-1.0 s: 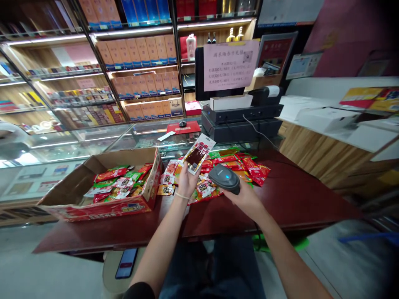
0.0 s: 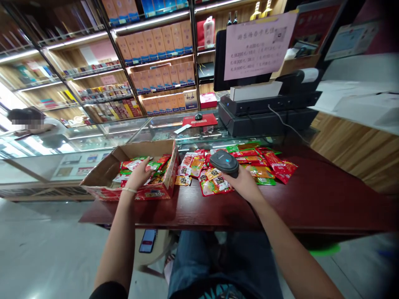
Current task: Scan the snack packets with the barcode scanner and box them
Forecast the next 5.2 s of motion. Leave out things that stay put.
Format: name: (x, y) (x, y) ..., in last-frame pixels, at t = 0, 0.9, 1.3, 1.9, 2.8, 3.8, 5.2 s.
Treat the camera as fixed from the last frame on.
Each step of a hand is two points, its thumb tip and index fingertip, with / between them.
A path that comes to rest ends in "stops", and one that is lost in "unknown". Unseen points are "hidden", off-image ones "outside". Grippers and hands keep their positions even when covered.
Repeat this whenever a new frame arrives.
gray barcode scanner: (224, 163) (233, 166) (236, 170) (239, 175) (235, 177) (239, 173) (248, 172)
orange snack packet with red edges: hidden hidden (202, 168) (206, 174) (205, 170) (136, 170) (136, 170)
left hand: (152, 167)/(151, 156) (200, 172)/(198, 170) (205, 172)/(203, 168) (209, 179)/(207, 173) (202, 179)/(202, 170) (220, 189)/(218, 177) (206, 166)/(204, 165)
right hand: (222, 174)/(223, 165) (230, 176)/(230, 170) (233, 180)/(234, 175) (237, 188)/(237, 177) (234, 188)/(232, 179) (236, 185)/(237, 181) (244, 182)/(244, 173)

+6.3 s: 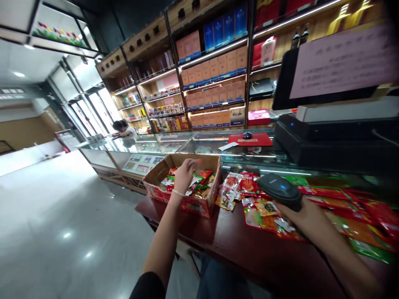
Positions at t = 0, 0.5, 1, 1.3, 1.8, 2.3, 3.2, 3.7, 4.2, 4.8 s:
gray barcode scanner: (280, 190) (273, 181) (315, 181) (299, 185) (304, 189) (285, 200) (294, 195) (290, 193) (325, 182) (321, 184)
long red snack packet: hidden hidden (254, 179) (250, 180) (252, 176) (246, 173) (217, 158) hidden hidden hidden
left hand: (196, 169)/(197, 163) (206, 174)/(208, 168) (259, 193)/(256, 178) (256, 197)/(255, 182) (242, 175)/(245, 175) (237, 174)/(243, 173) (214, 167)/(213, 157) (200, 172)/(202, 166) (272, 184)/(275, 177) (273, 192)/(279, 187)
right hand: (274, 202)/(276, 199) (268, 192)/(269, 190) (306, 190)/(313, 197) (291, 192)/(296, 199) (294, 196)/(294, 199) (285, 212)/(281, 201) (286, 202)/(287, 198) (284, 203)/(284, 199) (315, 192)/(320, 195) (314, 192)/(318, 195)

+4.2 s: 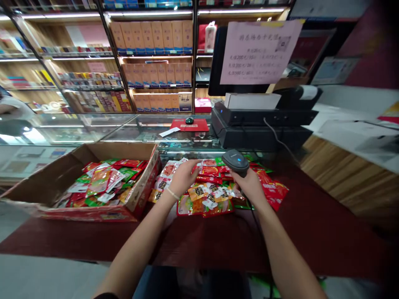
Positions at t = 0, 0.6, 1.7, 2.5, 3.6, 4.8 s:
gray barcode scanner: (236, 162) (234, 163) (218, 172) (223, 170) (237, 164) (221, 176)
long red snack packet: (208, 172) (212, 172) (189, 162) (160, 147) (89, 182) (89, 182)
long red snack packet: hidden hidden (204, 179) (204, 179) (204, 179) (182, 167)
left hand: (199, 169)/(203, 162) (202, 175)/(207, 169) (184, 171)/(183, 165) (149, 162)/(150, 149) (201, 180)/(207, 171) (186, 167)/(181, 170)
right hand: (229, 171)/(232, 172) (229, 171)/(231, 173) (213, 181)/(218, 170) (214, 178)/(219, 188) (229, 172)/(233, 178) (217, 185)/(219, 174)

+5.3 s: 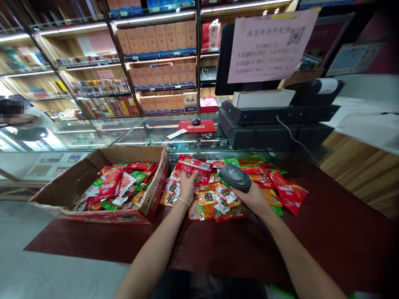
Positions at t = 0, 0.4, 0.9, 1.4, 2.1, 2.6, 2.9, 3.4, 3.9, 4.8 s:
gray barcode scanner: (235, 177) (237, 173) (231, 167) (225, 160) (223, 170) (228, 168) (227, 169) (220, 174) (227, 169) (223, 182)
long red snack packet: (191, 170) (200, 159) (140, 178) (88, 194) (88, 194) (88, 194) (88, 194) (88, 194) (88, 194) hidden
white and brown snack packet: hidden hidden hidden (182, 176) (182, 174) (187, 173) (194, 175) (196, 174) (187, 154) (99, 186)
left hand: (199, 171)/(194, 172) (193, 165)/(192, 153) (109, 173)/(113, 160) (178, 175)/(181, 166) (191, 183)/(195, 174) (184, 172)/(185, 170) (196, 178)/(195, 172) (193, 178)/(194, 173) (180, 167)/(180, 157) (134, 182)/(140, 173)
right hand: (230, 188)/(231, 184) (229, 183)/(236, 192) unknown

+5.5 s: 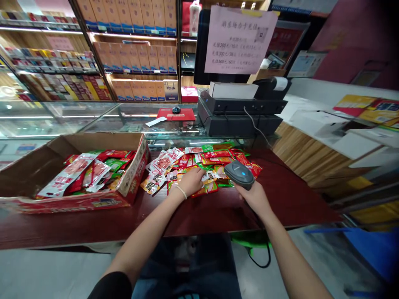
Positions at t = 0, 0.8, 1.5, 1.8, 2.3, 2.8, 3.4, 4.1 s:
gray barcode scanner: (239, 174) (205, 185) (204, 180) (190, 179) (200, 180) (215, 182) (207, 163) (194, 175)
small white and orange packet: (204, 175) (176, 162) (144, 151) hidden hidden hidden hidden hidden
small yellow and white packet: hidden (184, 179) (184, 179) (184, 179) (184, 179) (190, 179) (175, 166) (166, 159)
left hand: (200, 180)/(208, 176) (174, 161)/(173, 162) (140, 155)/(145, 147) (95, 169)/(96, 155) (125, 173)/(129, 164) (191, 187)/(192, 174) (175, 162)/(174, 164) (165, 161)/(160, 159)
right hand: (233, 184)/(236, 189) (204, 195)/(206, 181) (200, 189)/(203, 181) (188, 187)/(192, 181) (198, 188)/(201, 180) (220, 187)/(219, 178) (209, 170)/(210, 160) (199, 182)/(197, 170)

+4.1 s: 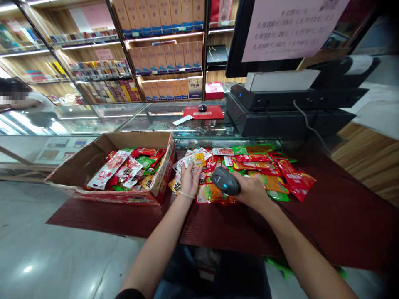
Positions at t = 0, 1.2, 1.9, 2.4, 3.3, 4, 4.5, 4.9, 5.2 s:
gray barcode scanner: (226, 180) (212, 169) (277, 155) (304, 156) (251, 168) (246, 171) (247, 168) (232, 166) (238, 160)
small yellow and white packet: (193, 160) hidden (124, 166) (124, 166) (124, 166) (124, 166) (124, 166) hidden hidden
green snack packet: (239, 150) (239, 150) (239, 150) (261, 149) (211, 160) (215, 162) (201, 136) (135, 159) (89, 176)
left hand: (194, 162)/(188, 160) (125, 162)/(124, 148) (227, 151)/(230, 146) (264, 156)/(259, 148) (212, 164)/(210, 160) (214, 167)/(215, 162) (196, 149)/(198, 140) (116, 159)/(109, 145) (145, 156)/(146, 148)
right hand: (232, 189)/(229, 176) (218, 176)/(214, 165) (273, 165)/(279, 158) (294, 162)/(301, 159) (246, 178)/(255, 163) (245, 180)/(248, 166) (243, 178)/(246, 168) (230, 177)/(231, 166) (235, 170)/(237, 158)

